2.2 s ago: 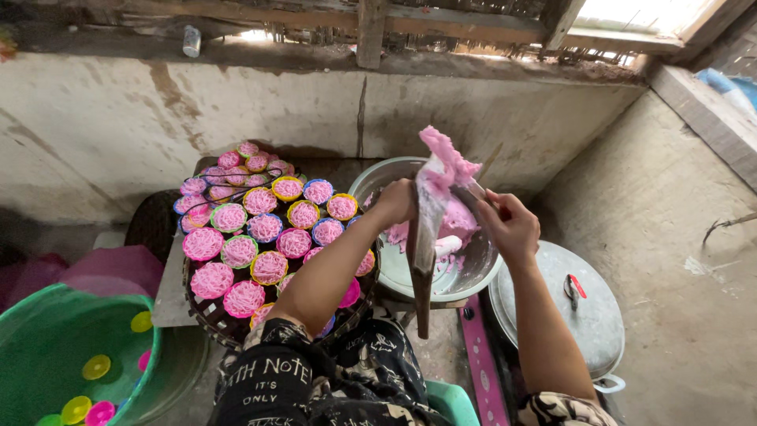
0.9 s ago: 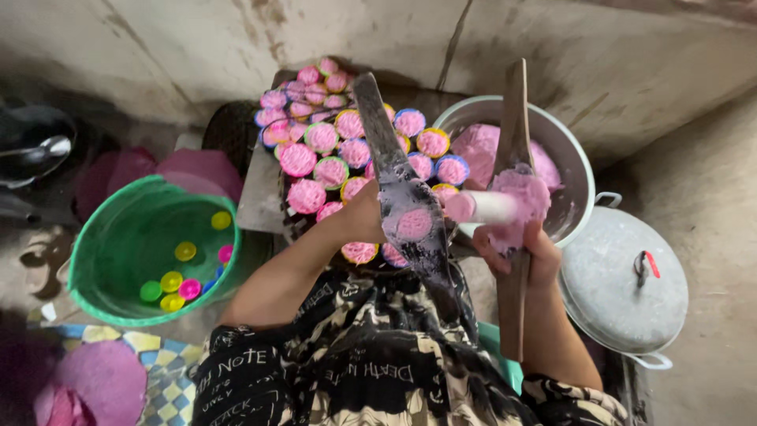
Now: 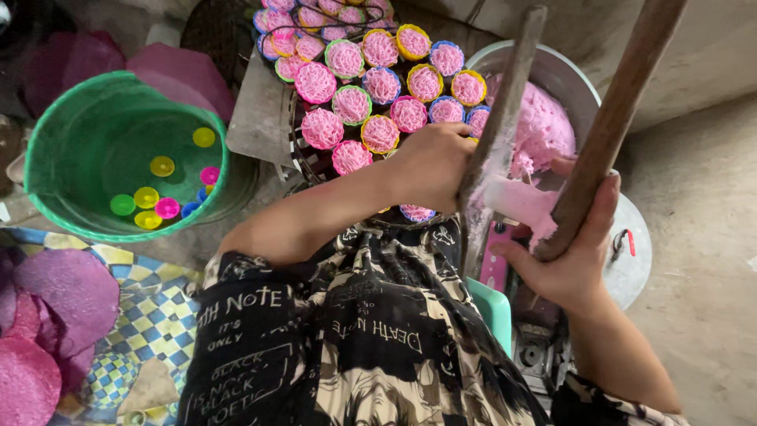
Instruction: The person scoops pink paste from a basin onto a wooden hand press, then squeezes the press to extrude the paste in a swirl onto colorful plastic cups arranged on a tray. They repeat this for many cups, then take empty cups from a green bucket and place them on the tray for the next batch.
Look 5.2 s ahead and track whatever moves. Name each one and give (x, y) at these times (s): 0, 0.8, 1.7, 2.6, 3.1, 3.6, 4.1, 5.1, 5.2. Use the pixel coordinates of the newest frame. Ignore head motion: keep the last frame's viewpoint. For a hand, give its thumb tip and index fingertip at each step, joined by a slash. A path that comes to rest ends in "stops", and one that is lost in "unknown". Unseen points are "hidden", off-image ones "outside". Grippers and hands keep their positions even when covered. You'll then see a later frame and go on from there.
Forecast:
wooden press plunger: (588, 172) (637, 152) (510, 133) (511, 163) (637, 154) (584, 181) (602, 162) (603, 177) (601, 173)
metal press sieve half: (488, 172) (521, 184) (476, 157) (477, 162) (598, 161) (563, 185) (583, 164) (581, 195) (582, 190)
left hand: (466, 200)/(475, 170) (582, 96)/outside outside/(475, 13) (446, 19)/(478, 51) (337, 72)/(386, 56) (120, 182)/(168, 174) (166, 164)/(205, 155) (106, 189)/(110, 175) (117, 207)/(120, 198)
right hand: (498, 248)/(621, 179) (676, 289)/(542, 257) (567, 234)/(526, 230) (549, 262)/(530, 244) (597, 251)/(573, 238) (555, 224)/(540, 224) (560, 194)/(548, 203) (580, 205)/(616, 197) (583, 206)/(620, 196)

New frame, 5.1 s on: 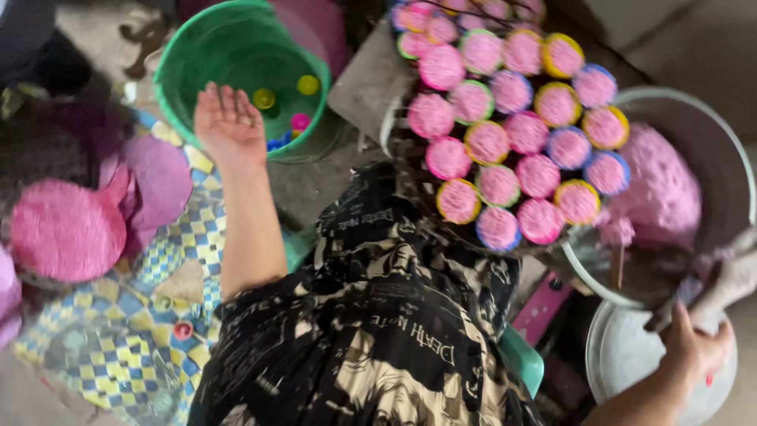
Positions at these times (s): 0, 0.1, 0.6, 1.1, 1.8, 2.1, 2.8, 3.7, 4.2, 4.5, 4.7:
wooden press plunger: (727, 284) (723, 278) (713, 271) stops
metal press sieve half: (686, 293) (684, 286) (683, 265) stops
green plastic bucket: (242, 77) (242, 77) (242, 77) (241, 79) (167, 59) (106, 25) (215, 18) (254, 64) (259, 69) (259, 69) (258, 75)
yellow plastic cup: (307, 84) (307, 84) (307, 84) (307, 84) (307, 84) (307, 84) (355, 104) (338, 171) (316, 144) (305, 160) (308, 154)
pink plastic cup: (300, 121) (300, 121) (300, 121) (300, 121) (300, 121) (300, 121) (300, 121) (337, 182) (317, 148) (309, 154) (314, 153)
blue plastic cup: (273, 144) (273, 144) (273, 144) (273, 144) (273, 144) (273, 144) (273, 144) (273, 144) (301, 150) (291, 149) (313, 151)
left hand: (201, 99)/(210, 87) (206, 119)/(211, 112) (250, 135)/(263, 141) (243, 120)/(265, 135) (169, 168)/(175, 160) (148, 192)/(134, 179) (141, 216)/(129, 198) (148, 231)/(135, 205) stops
right hand: (674, 302)/(727, 311) (677, 304)/(732, 312) (698, 296)/(731, 311) (660, 376)/(657, 383) (656, 354)/(669, 344) (563, 167)/(585, 125) (336, 99)/(324, 75) (324, 156)/(319, 151) (305, 139)/(298, 122) (299, 153)/(284, 130) (298, 150)/(283, 131)

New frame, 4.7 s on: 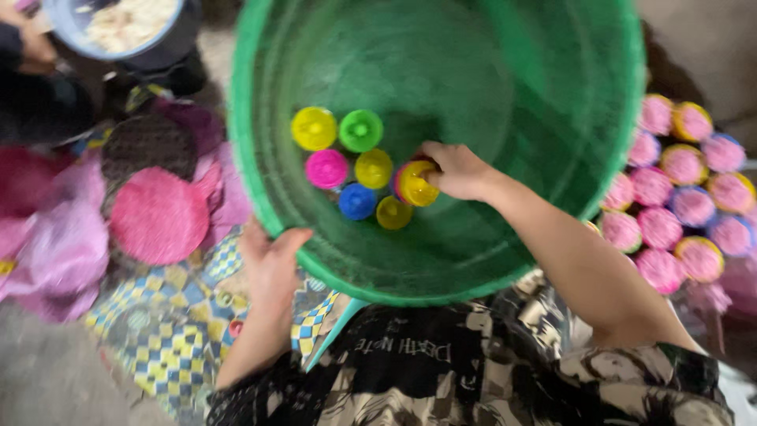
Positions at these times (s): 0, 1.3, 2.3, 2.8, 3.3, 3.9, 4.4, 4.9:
green plastic bucket: (438, 112) (361, 93) (370, 93) (468, 84) (496, 83) (524, 76) (496, 98) (476, 94)
green plastic cup: (361, 129) (361, 129) (361, 129) (361, 129) (361, 129) hidden hidden (372, 205)
yellow plastic cup: hidden (663, 252) (720, 238) outside stops
yellow plastic cup: (393, 213) (393, 213) (393, 213) (393, 213) (442, 198) (452, 157) (434, 217) (382, 214)
yellow plastic cup: (419, 182) (672, 257) (701, 232) stops
pink plastic cup: (326, 168) (326, 168) (326, 168) (326, 168) (326, 168) (326, 168) (326, 168) (361, 198)
pink plastic cup: (406, 181) (660, 246) hidden hidden hidden hidden hidden hidden
blue plastic cup: (435, 185) (685, 228) (750, 216) outside stops
left hand: (302, 233)/(294, 208) (263, 193)/(238, 155) (279, 202)/(268, 184) (319, 205)/(303, 179) (330, 209)/(318, 180) (347, 212)/(334, 178) (332, 218)/(320, 187) (322, 222)/(311, 193)
right hand: (424, 178)/(411, 159) (687, 270)/(682, 247) (624, 214)/(632, 200) (442, 184)/(440, 182) (438, 190)/(430, 181) (438, 149)/(426, 137) (419, 213)/(404, 201) (369, 207)/(363, 181)

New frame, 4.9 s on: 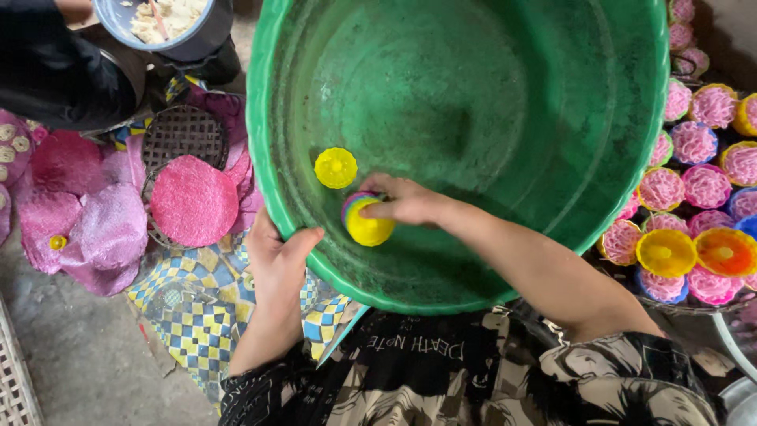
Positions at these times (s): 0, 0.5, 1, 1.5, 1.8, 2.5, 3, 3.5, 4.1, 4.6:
green plastic bucket: (455, 116) (462, 97) (355, 56) (388, 93) (407, 95) stops
green plastic cup: (361, 214) (362, 186) (578, 279) outside outside hidden hidden hidden hidden hidden
yellow plastic cup: (336, 168) hidden hidden hidden outside hidden hidden hidden hidden hidden
yellow plastic cup: (725, 252) (725, 252) (725, 252) (725, 252) (725, 252) (725, 252) (725, 252) (725, 252) (745, 256) outside
yellow plastic cup: (370, 222) (372, 191) (606, 303) outside outside outside (739, 144) (710, 138) (701, 137) (687, 155)
pink plastic cup: (354, 207) (352, 179) hidden hidden hidden hidden hidden hidden hidden hidden
blue plastic cup: (748, 230) (748, 230) (748, 230) (748, 230) (748, 230) (748, 230) (732, 235) outside outside outside
blue plastic cup: (357, 211) (356, 182) (592, 289) outside outside hidden hidden hidden hidden hidden
left hand: (314, 230)/(304, 204) (313, 213)/(305, 185) (332, 123)/(310, 111) (417, 138)/(420, 139) (425, 127)/(431, 133) (648, 122)/(683, 137) (600, 99)/(635, 118) (585, 95)/(630, 111) (591, 103)/(637, 110) (605, 122)/(646, 131)
right hand: (366, 213)/(363, 188) (365, 184)/(346, 160) unknown

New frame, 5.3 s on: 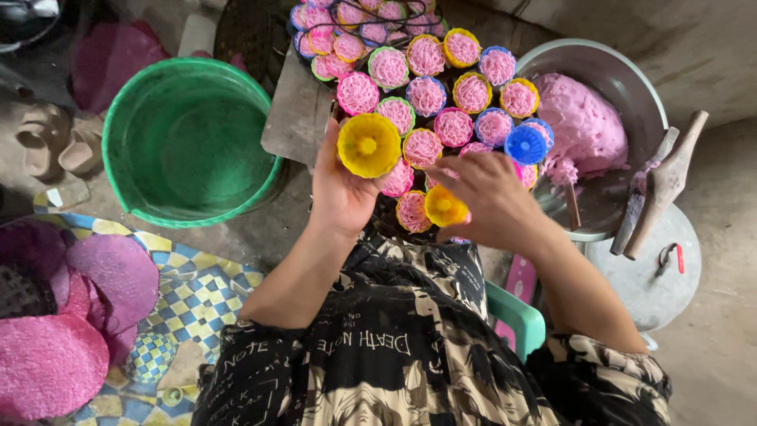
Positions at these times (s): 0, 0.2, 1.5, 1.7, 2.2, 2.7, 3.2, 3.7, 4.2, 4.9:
green plastic cup: hidden hidden hidden hidden hidden hidden hidden (302, 109) (346, 77) (400, 69)
yellow plastic cup: hidden hidden hidden hidden hidden (314, 131) (349, 116) (377, 102) stops
yellow plastic cup: (368, 146) (370, 145) (426, 180) (425, 185) stops
yellow plastic cup: hidden hidden (360, 151) (352, 150) (375, 134) (397, 142) stops
yellow plastic cup: (445, 206) (442, 209) (463, 197) stops
left hand: (332, 129)/(359, 121) (328, 128)/(357, 122) (326, 133)/(342, 127) (312, 134)/(335, 127) (342, 113)/(360, 107) (281, 113)/(301, 109) (323, 92)/(330, 84) (281, 89)/(300, 89) (318, 48)/(342, 49) (311, 61)/(327, 62)
right hand: (444, 231)/(434, 170) (444, 235)/(422, 184) (437, 161)/(433, 152) (433, 169)/(433, 163) (431, 129)/(429, 95) (409, 120)/(405, 112) (372, 102)/(365, 72) (384, 89)/(390, 82) (366, 50)/(358, 39) (418, 59)/(415, 52)

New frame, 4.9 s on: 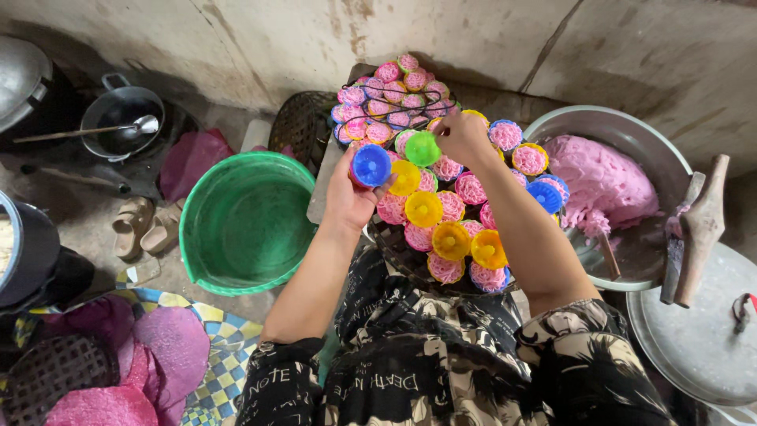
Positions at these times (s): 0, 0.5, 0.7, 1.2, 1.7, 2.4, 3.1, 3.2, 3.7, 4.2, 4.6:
yellow plastic cup: hidden hidden hidden hidden hidden (433, 126) (426, 126) (426, 126) (492, 127) (508, 149) (510, 151)
pink plastic cup: hidden hidden hidden (393, 134) (412, 127) (479, 130) (475, 132) stops
blue plastic cup: (371, 166) (412, 132) (407, 136) (453, 128) (461, 133) stops
left hand: (351, 148)/(363, 148) (387, 114)/(399, 112) (385, 115)/(398, 115) (376, 114)/(389, 114) (397, 102)/(411, 105) (421, 101)/(435, 111) (414, 102)/(428, 112) (414, 100)/(427, 110) (470, 104)/(469, 97) (480, 135)/(471, 102) (294, 190)/(305, 165)
right hand: (438, 138)/(436, 133) (422, 116)/(418, 102) (433, 119)/(431, 106) (466, 120)/(465, 113) (445, 111)/(448, 96) (496, 125)/(494, 115) (490, 129)/(490, 118) (488, 124)/(492, 111) (510, 122)/(503, 109) (521, 140)/(518, 130) (676, 237)/(716, 238)

